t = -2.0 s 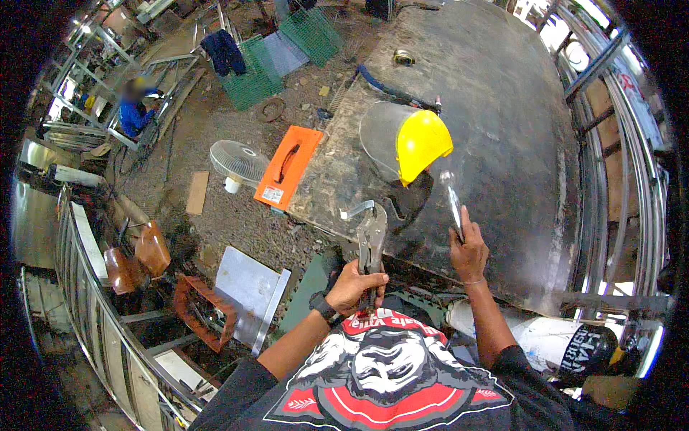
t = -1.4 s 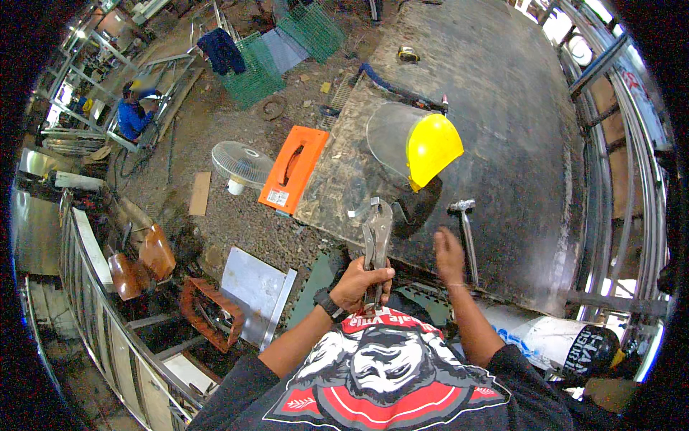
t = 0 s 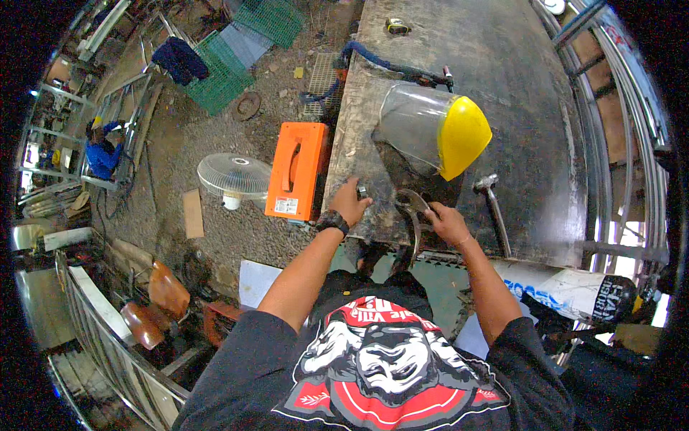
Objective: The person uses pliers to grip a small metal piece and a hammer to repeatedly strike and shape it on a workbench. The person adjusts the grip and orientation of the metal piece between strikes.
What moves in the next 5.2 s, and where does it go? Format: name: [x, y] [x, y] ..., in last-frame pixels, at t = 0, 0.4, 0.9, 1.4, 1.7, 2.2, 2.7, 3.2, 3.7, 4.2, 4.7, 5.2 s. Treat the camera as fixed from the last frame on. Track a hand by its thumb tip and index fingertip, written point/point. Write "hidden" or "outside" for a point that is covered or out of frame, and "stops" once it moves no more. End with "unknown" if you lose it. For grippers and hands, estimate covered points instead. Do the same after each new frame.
small bent metal strip: [362, 193] [339, 201] [342, 215] [336, 223] stops
left hand: [366, 198]/[356, 180] [351, 204]/[342, 190] [340, 221]/[332, 208] [330, 228]/[320, 216] [332, 230]/[322, 221] [331, 231]/[321, 223] [332, 232]/[321, 223] [332, 231]/[322, 222] [331, 230]/[321, 223] [331, 230]/[320, 223] [331, 230]/[320, 223] [333, 230]/[315, 217]
right hand: [427, 212]/[430, 207] [418, 209]/[419, 193] [359, 223]/[356, 209] [353, 226]/[348, 212] [355, 226]/[353, 209] [354, 225]/[354, 211] [356, 224]/[355, 211] [355, 223]/[355, 211] [355, 223]/[354, 212] [355, 224]/[355, 210] [404, 224]/[427, 200] [412, 225]/[433, 201]

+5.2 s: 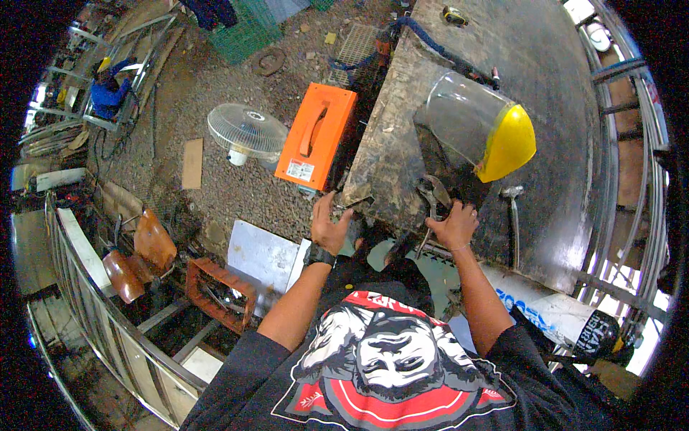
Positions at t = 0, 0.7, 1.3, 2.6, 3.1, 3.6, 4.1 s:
locking pliers: [438, 205] [452, 230] [438, 245] [435, 269] [430, 270] [422, 246] [435, 213]
small bent metal strip: [356, 203] [380, 186] [399, 212] [401, 252] [395, 253] [392, 221] [355, 197]
left hand: [350, 211]/[333, 193] [383, 194]/[375, 186] [403, 221]/[400, 206] [424, 278]/[412, 262] [419, 275]/[406, 261] [393, 231]/[393, 231] [352, 188]/[357, 189]
right hand: [432, 221]/[457, 202] [438, 265]/[422, 231] [422, 283]/[413, 259] [429, 289]/[423, 235] [425, 285]/[420, 238] [417, 270]/[417, 252] [428, 219]/[434, 207]

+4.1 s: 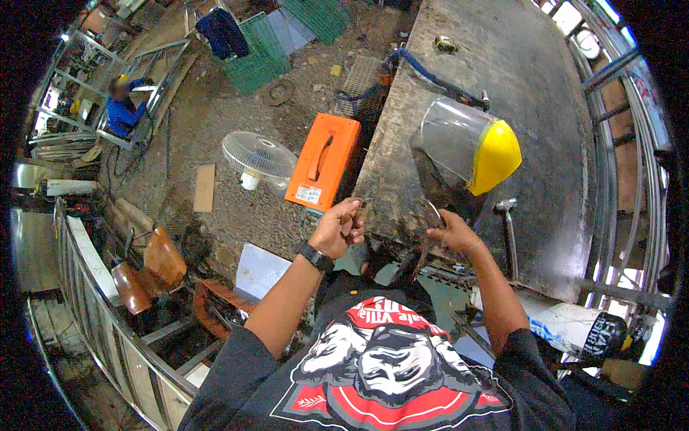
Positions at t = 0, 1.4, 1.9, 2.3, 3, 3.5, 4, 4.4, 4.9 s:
locking pliers: [433, 227] [424, 207] [424, 207] [424, 207] [424, 207] [424, 207] [424, 207] [424, 207] [421, 213]
left hand: [356, 203]/[360, 205] [350, 232]/[343, 222] [354, 229]/[344, 218] [353, 230]/[345, 219] [352, 229]/[343, 218] [352, 230]/[343, 219] [351, 230]/[343, 219] [365, 227]/[355, 209] [377, 213]/[370, 205]
right hand: [427, 233]/[432, 223] [374, 219]/[378, 208] [373, 223]/[380, 211] [378, 226]/[382, 214] [379, 228]/[383, 215] [381, 227]/[383, 215] [380, 227]/[383, 215] [380, 226]/[386, 210] [416, 223]/[440, 207]

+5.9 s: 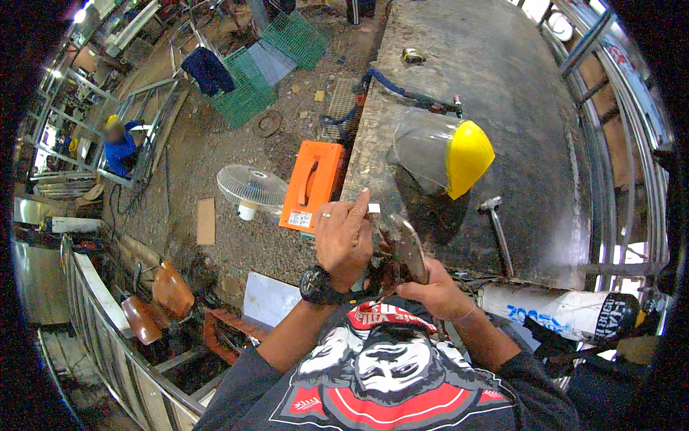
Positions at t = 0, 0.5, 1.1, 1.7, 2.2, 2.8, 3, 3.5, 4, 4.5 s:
locking pliers: [406, 252] [393, 253] [403, 256] [404, 260] [401, 261] [399, 262] [398, 259] [403, 242] [399, 224] [397, 219]
small bent metal strip: [372, 209] [374, 217] [374, 234] [374, 241] [369, 248] [367, 250] [367, 247] [350, 227] [346, 233] [354, 236]
left hand: [361, 221]/[366, 192] [360, 230]/[362, 200] [375, 240]/[375, 233] [373, 248]/[378, 244] [385, 264]/[376, 247] [380, 262]/[375, 252] [379, 257]/[377, 248] [345, 220]/[352, 218] [349, 220]/[352, 228] [334, 218]/[332, 223]
right hand: [396, 292]/[390, 276] [393, 293]/[381, 269] [402, 290]/[390, 240] [407, 282]/[396, 231] [405, 281]/[394, 228] [401, 278]/[394, 230] [400, 276]/[394, 227] [409, 259]/[405, 232] [400, 229]/[405, 210] [369, 234]/[369, 227]

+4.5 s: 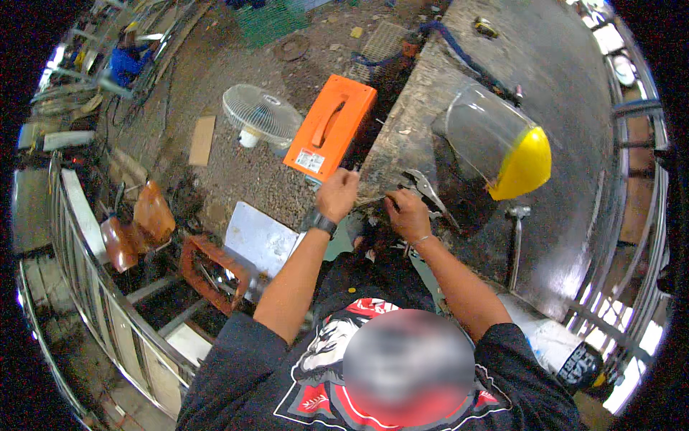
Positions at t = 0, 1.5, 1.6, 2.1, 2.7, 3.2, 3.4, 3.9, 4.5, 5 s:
small bent metal strip: [370, 200] [367, 202] [367, 201] [405, 206] [475, 212] [388, 215] [376, 221] [368, 223] [381, 228] [372, 214]
left hand: [352, 174]/[348, 179] [354, 210]/[343, 198] [353, 210]/[343, 197] [353, 212]/[339, 197] [338, 253]/[331, 239] [371, 225]/[366, 205] [363, 227]/[360, 213] [354, 226]/[351, 213] [360, 219]/[365, 210] [354, 221]/[344, 203]
right hand: [388, 203]/[389, 195] [385, 210]/[386, 196] [385, 210]/[386, 196] [406, 211]/[406, 195] [475, 225]/[478, 220] [413, 230]/[406, 225] [402, 229]/[396, 224] [387, 232]/[385, 224] [399, 232]/[387, 236] [389, 214]/[389, 212]

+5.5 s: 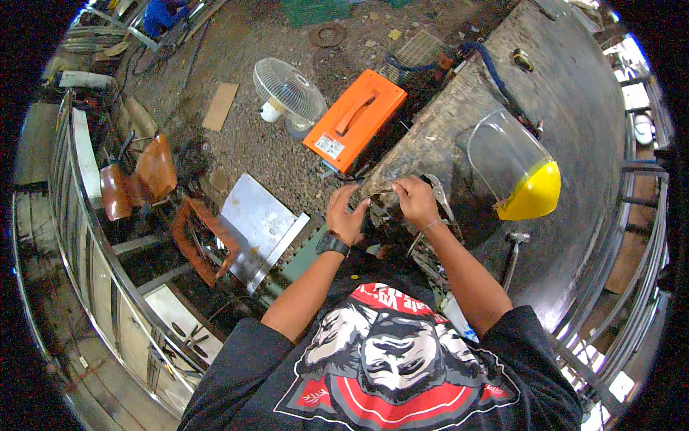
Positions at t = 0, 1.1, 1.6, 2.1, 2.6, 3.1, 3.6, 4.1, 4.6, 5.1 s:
locking pliers: [439, 203] [439, 203] [439, 203] [439, 203] [430, 204] [494, 271] [513, 309] [501, 305] [497, 310] [489, 312]
small bent metal strip: [379, 192] [376, 196] [375, 195] [387, 211] [416, 215] [475, 244] [499, 275] [494, 286] [492, 291] [483, 297]
left hand: [367, 203]/[357, 187] [364, 200]/[359, 188] [364, 200]/[359, 188] [370, 198]/[377, 201] [405, 206]/[414, 208] [467, 239]/[473, 239] [495, 265]/[500, 266] [500, 279]/[499, 281] [500, 288]/[498, 288] [497, 299]/[492, 300]
right hand: [394, 187]/[395, 185] [394, 195]/[396, 193] [395, 194]/[397, 191] [414, 209]/[421, 200] [434, 217]/[448, 209] [501, 304]/[479, 267] [501, 330]/[482, 304] [489, 329]/[478, 307] [481, 333]/[479, 326] [473, 334]/[472, 311]

